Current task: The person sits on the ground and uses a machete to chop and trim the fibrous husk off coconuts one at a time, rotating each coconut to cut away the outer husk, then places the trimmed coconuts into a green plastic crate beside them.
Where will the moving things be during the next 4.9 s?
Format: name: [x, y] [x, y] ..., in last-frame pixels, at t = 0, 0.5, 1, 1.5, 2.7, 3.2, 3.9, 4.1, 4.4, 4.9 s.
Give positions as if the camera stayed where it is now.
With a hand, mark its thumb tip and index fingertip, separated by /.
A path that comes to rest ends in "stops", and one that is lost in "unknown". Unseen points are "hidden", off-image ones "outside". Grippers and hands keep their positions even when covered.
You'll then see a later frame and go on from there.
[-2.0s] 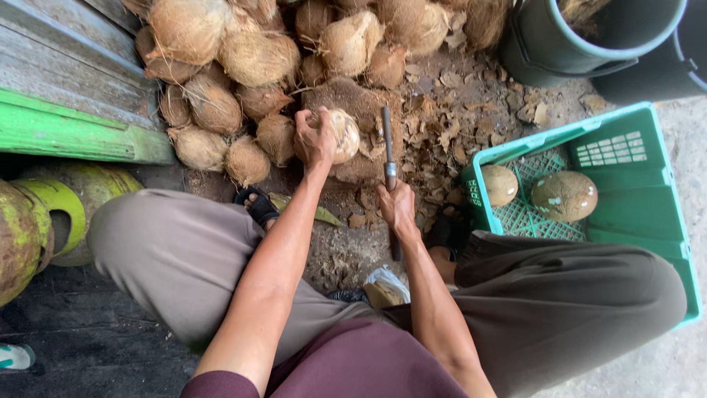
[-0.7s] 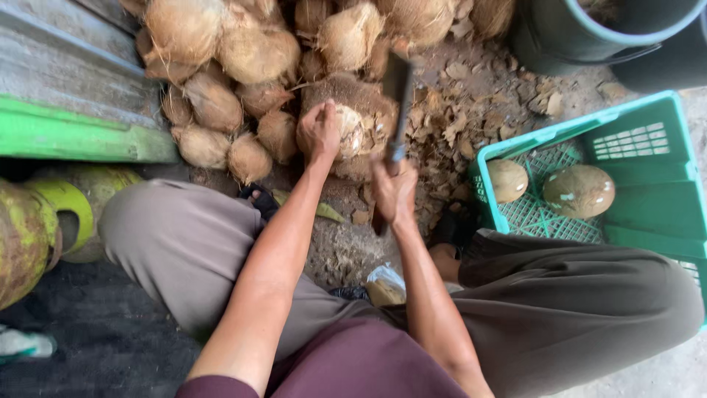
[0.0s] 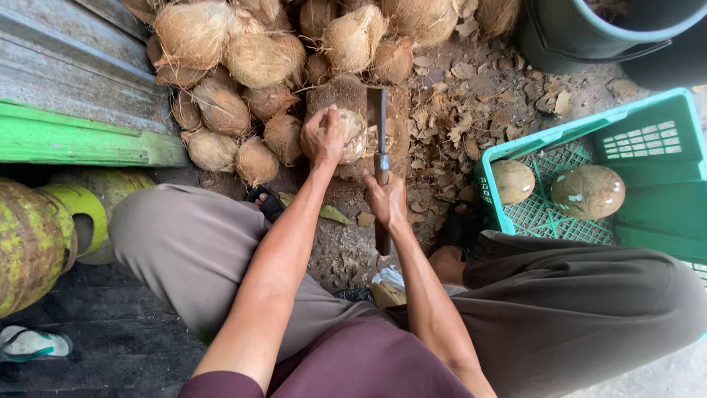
machete with wooden handle: [381, 164] [374, 173] [382, 161] [383, 168] [377, 174] [377, 174] [379, 165] [371, 171] [377, 177] [381, 164]
partly shelled coconut: [338, 135] [332, 139] [334, 141] [338, 139] [334, 141] [337, 144] [328, 143] stops
left hand: [331, 104]/[337, 116] [313, 113]/[322, 119] [319, 115]/[323, 120] [338, 116]/[330, 118] [332, 117]/[332, 118] [339, 120]/[332, 120] [332, 120]/[315, 119] [334, 122]/[318, 118] [329, 128]/[315, 119] [332, 129]/[320, 123]
right hand: [366, 170]/[376, 189] [362, 183]/[370, 197] [369, 173]/[374, 184] [373, 182]/[374, 191] [365, 184]/[373, 195] [372, 186]/[373, 196] [364, 177]/[373, 189] [358, 183]/[365, 193] [371, 192]/[371, 198] [369, 175]/[372, 188]

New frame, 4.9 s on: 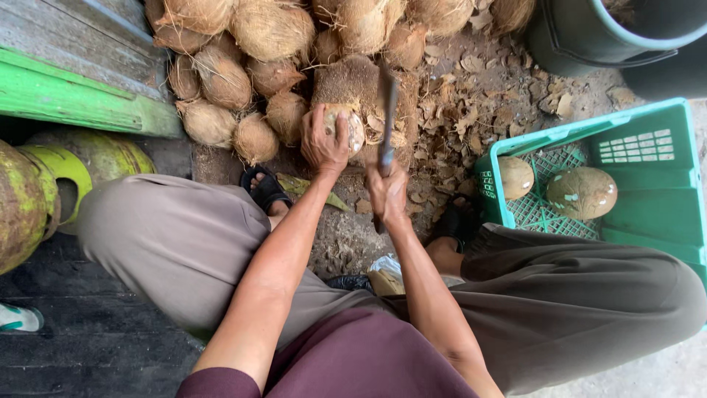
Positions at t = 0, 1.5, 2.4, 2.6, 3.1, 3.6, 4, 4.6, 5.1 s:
machete with wooden handle: [386, 154] [371, 162] [406, 137] [384, 157] [379, 166] [384, 166] [386, 164] [401, 144] [373, 156]
left hand: [338, 114]/[326, 107] [343, 113]/[323, 98] [345, 106]/[335, 97] [337, 101]/[331, 100] [334, 102]/[330, 100] [338, 107]/[333, 108] [332, 93]/[324, 98] [330, 83]/[334, 103] [323, 87]/[327, 104]
right hand: [373, 164]/[374, 178] [359, 171]/[367, 182] [387, 147]/[391, 164] [369, 168]/[376, 179] [365, 179]/[371, 192] [369, 181]/[372, 189] [381, 174]/[388, 186] [383, 155]/[390, 171] [362, 165]/[363, 176]

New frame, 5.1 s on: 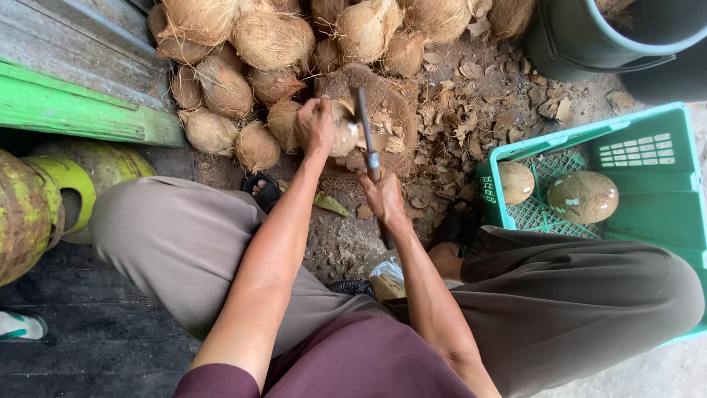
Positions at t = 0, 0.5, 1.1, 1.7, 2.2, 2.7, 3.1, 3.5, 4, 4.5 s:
machete with wooden handle: [373, 163] [376, 153] [378, 156] [390, 152] [381, 159] [404, 153] [412, 149] [401, 152] [379, 165] [380, 161]
left hand: [322, 94]/[327, 111] [324, 95]/[327, 111] [328, 96]/[330, 111] [335, 97]/[335, 111] [335, 104]/[317, 109] [335, 105]/[335, 112] [337, 102]/[338, 113] [337, 105]/[336, 116] [333, 104]/[332, 115] [326, 109]/[328, 121]
right hand: [362, 171]/[363, 182] [361, 163]/[374, 180] [364, 170]/[370, 182] [373, 159]/[381, 176] [367, 171]/[375, 184] [387, 164]/[395, 183] [390, 163]/[392, 185] [378, 165]/[386, 184] [369, 179]/[371, 190] [370, 168]/[374, 178]

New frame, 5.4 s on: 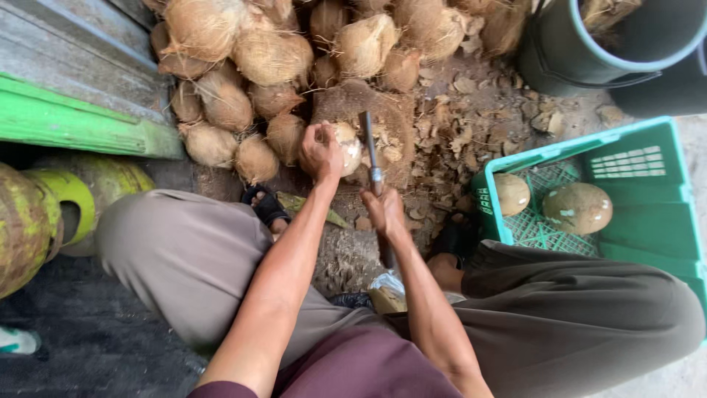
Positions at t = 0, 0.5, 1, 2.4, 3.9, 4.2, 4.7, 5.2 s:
machete with wooden handle: [377, 180] [382, 184] [387, 170] [386, 178] [386, 171] [381, 182] [378, 183] [412, 165]
left hand: [327, 121]/[326, 129] [323, 121]/[324, 132] [332, 117]/[328, 128] [339, 116]/[335, 128] [325, 129]/[325, 128] [331, 128]/[332, 129] [342, 135]/[301, 119] [332, 130]/[321, 129]
right hand: [366, 189]/[371, 202] [369, 189]/[376, 203] [370, 180]/[380, 197] [372, 186]/[374, 201] [368, 187]/[374, 202] [365, 193]/[373, 207] [364, 192]/[369, 204] [395, 173]/[397, 185]

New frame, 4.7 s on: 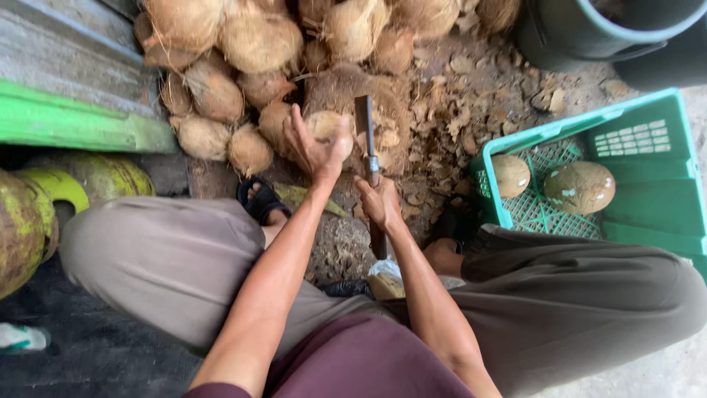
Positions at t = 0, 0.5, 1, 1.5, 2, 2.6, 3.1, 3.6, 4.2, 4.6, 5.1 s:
machete with wooden handle: [373, 168] [407, 148] [372, 162] [387, 163] [386, 155] [396, 155] [394, 152] [381, 164] [378, 159] [398, 147] [398, 149]
partly shelled coconut: [327, 136] [323, 135] [330, 134] [325, 135] [327, 130] [345, 129] stops
left hand: [334, 119]/[291, 104] [323, 115]/[312, 114] [324, 104]/[309, 119] [329, 106]/[304, 114] [321, 102]/[312, 102] [336, 96]/[338, 107] [335, 103]/[341, 112] stops
right hand: [359, 177]/[364, 190] [390, 157]/[392, 169] [359, 174]/[364, 182] [374, 173]/[378, 185] [370, 165]/[380, 180] [379, 167]/[387, 183] [379, 165]/[382, 180] [369, 171]/[375, 186] [369, 166]/[372, 176] [379, 162]/[384, 178] [379, 162]/[385, 177]

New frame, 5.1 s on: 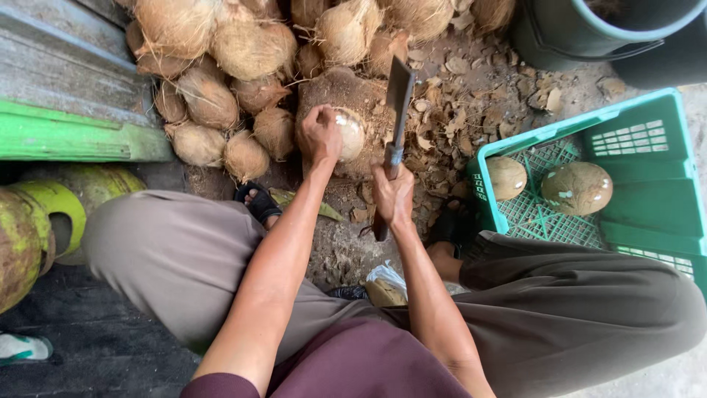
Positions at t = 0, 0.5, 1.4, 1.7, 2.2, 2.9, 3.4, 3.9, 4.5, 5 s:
machete with wooden handle: [393, 153] [381, 159] [375, 164] [384, 161] [381, 163] [381, 153] [378, 167] [373, 166] [389, 142] [376, 157]
partly shelled coconut: [337, 134] [332, 134] [331, 135] [334, 135] [322, 137] [330, 134] [326, 135] stops
left hand: [327, 109]/[332, 114] [326, 107]/[325, 110] [327, 107]/[323, 108] [329, 106]/[326, 108] [325, 106]/[301, 99] [326, 104]/[318, 117] [331, 104]/[324, 108] [316, 101]/[312, 111] [320, 100]/[320, 109] [318, 101]/[319, 107]
right hand: [374, 167]/[381, 181] [368, 173]/[375, 186] [360, 178]/[368, 188] [367, 171]/[369, 182] [366, 173]/[370, 185] [367, 167]/[376, 179] [363, 178]/[371, 191] [357, 177]/[365, 190] [370, 157]/[378, 175] [360, 166]/[362, 177]

